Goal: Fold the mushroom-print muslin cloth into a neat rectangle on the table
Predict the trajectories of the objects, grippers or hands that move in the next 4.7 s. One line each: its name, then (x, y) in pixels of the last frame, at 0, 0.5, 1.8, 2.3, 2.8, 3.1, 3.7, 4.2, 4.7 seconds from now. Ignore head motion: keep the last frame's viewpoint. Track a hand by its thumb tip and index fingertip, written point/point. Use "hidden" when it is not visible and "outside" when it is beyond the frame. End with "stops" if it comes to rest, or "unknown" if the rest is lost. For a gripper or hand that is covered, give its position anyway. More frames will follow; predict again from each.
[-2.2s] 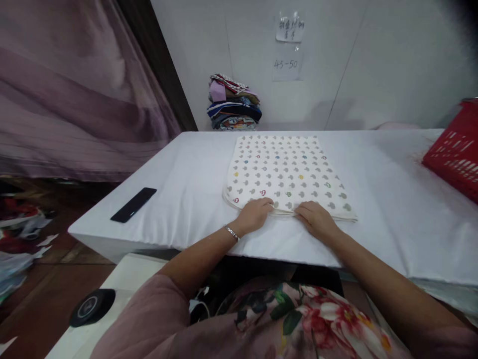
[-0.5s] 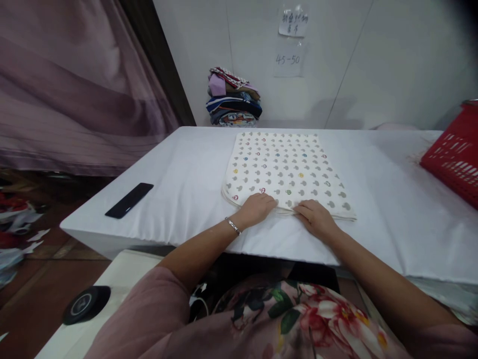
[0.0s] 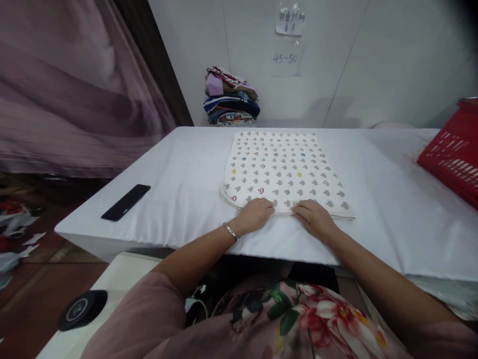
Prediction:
left hand: (270, 212)/(272, 214) (277, 214)/(274, 214) (222, 194)/(218, 194) (222, 194)/(222, 195) (220, 200)/(216, 195) (226, 197)/(222, 197) (235, 202)/(234, 200) (232, 206)/(231, 204) (245, 206)/(242, 202)
right hand: (296, 213)/(291, 211) (298, 213)/(293, 210) (279, 214)/(277, 213) (279, 214)/(277, 214) (274, 217)/(274, 216) (274, 215)/(270, 213) (273, 215)/(267, 211) (272, 216)/(265, 215) (272, 213)/(264, 209)

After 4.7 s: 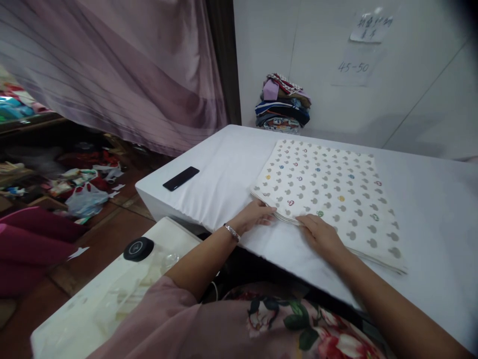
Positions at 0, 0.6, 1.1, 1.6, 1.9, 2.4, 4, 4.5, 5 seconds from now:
mushroom-print muslin cloth: (325, 193) (324, 193) (324, 197) (324, 196) (324, 196) (324, 196) (308, 190) (309, 188) (312, 186)
left hand: (278, 210)/(274, 205) (275, 211)/(273, 209) (269, 213)/(267, 217) (267, 209)/(266, 208) (269, 207)/(270, 208) (265, 207)/(263, 210) unknown
right hand: (304, 226)/(296, 219) (303, 230)/(294, 223) (295, 232)/(288, 228) (295, 229)/(287, 222) (291, 229)/(285, 223) (284, 226)/(279, 221) (273, 220)/(276, 224) (276, 221)/(278, 223) (279, 222)/(277, 216)

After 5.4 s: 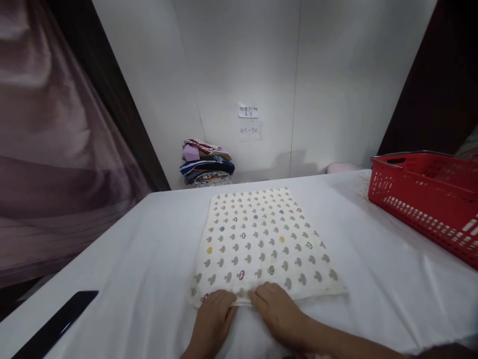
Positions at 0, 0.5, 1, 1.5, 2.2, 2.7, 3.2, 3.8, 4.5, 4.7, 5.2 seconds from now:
mushroom-print muslin cloth: (259, 242) (260, 242) (259, 241) (260, 235) (260, 227) stops
left hand: (232, 303)/(236, 306) (233, 304)/(237, 304) (235, 301)/(237, 300) (238, 295)/(241, 289) (237, 255)/(237, 253) (244, 244)/(245, 242) (304, 229)/(306, 223) (307, 230)/(307, 229) (308, 230)/(309, 229) (306, 229)/(307, 229) (305, 242)/(302, 232)
right hand: (259, 309)/(243, 299) (313, 294)/(299, 287) (338, 286)/(323, 278) (344, 279)/(333, 274) (322, 239)/(319, 237) (306, 224)/(306, 224) (306, 228)/(306, 229) (313, 223)/(308, 229) stops

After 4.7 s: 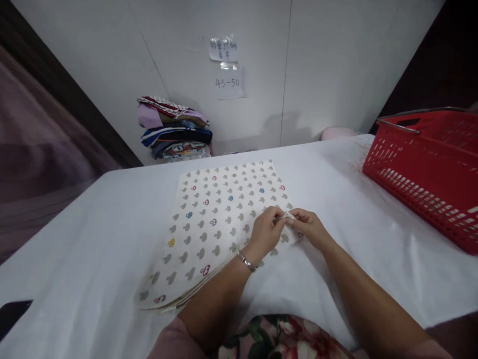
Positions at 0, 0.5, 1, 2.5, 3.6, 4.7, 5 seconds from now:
left hand: (283, 219)/(284, 219) (280, 234)/(279, 221) (269, 249)/(270, 234) (270, 245)/(269, 240) (278, 250)/(273, 257) (273, 244)/(268, 252) (274, 244)/(269, 253)
right hand: (289, 219)/(286, 220) (292, 215)/(290, 219) (294, 218)/(293, 220) (296, 222)/(292, 223) (295, 221)/(292, 222) (295, 225)/(292, 212) (294, 225)/(291, 216)

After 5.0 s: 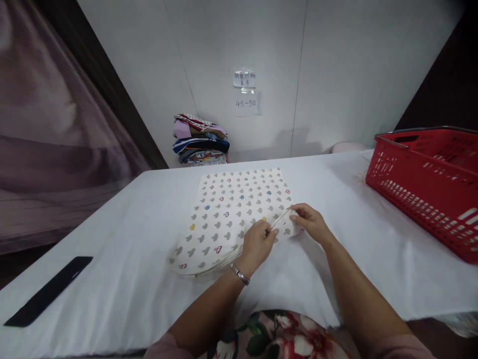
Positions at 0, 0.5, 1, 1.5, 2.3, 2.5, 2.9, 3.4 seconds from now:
mushroom-print muslin cloth: (235, 212) (236, 212) (238, 214) (243, 217) (246, 217) (247, 219) (247, 220) (244, 223)
left hand: (275, 230)/(270, 237) (276, 232)/(271, 239) (286, 248)/(281, 250) (296, 275)/(295, 273) (290, 275)/(292, 273) (271, 278)/(275, 272) (221, 278)/(227, 274) (216, 282)/(223, 277)
right hand: (292, 216)/(291, 210) (296, 215)/(297, 215) (309, 230)/(308, 222) (325, 269)/(314, 259) (302, 274)/(297, 268) (303, 277)/(298, 271) (302, 278)/(297, 271) (300, 282)/(295, 275)

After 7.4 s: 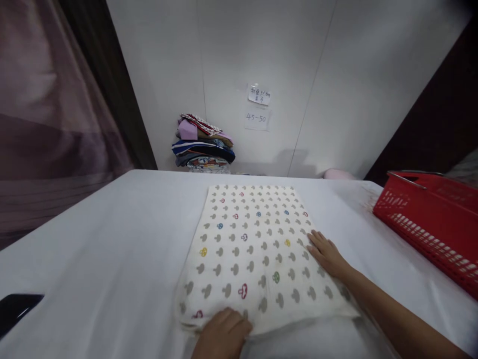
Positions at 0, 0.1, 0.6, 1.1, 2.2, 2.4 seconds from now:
mushroom-print muslin cloth: (258, 249) (258, 251) (265, 249) (270, 252) (274, 249) (274, 253)
left hand: (241, 330)/(250, 336) (240, 331)/(252, 333) (246, 332)/(254, 327) (250, 326)/(255, 318) (263, 331)/(273, 319) (267, 331)/(270, 326)
right hand: (309, 248)/(307, 236) (322, 265)/(318, 250) (366, 308)/(354, 292) (344, 327)/(325, 308) (342, 315)/(326, 307) (334, 317)/(317, 305)

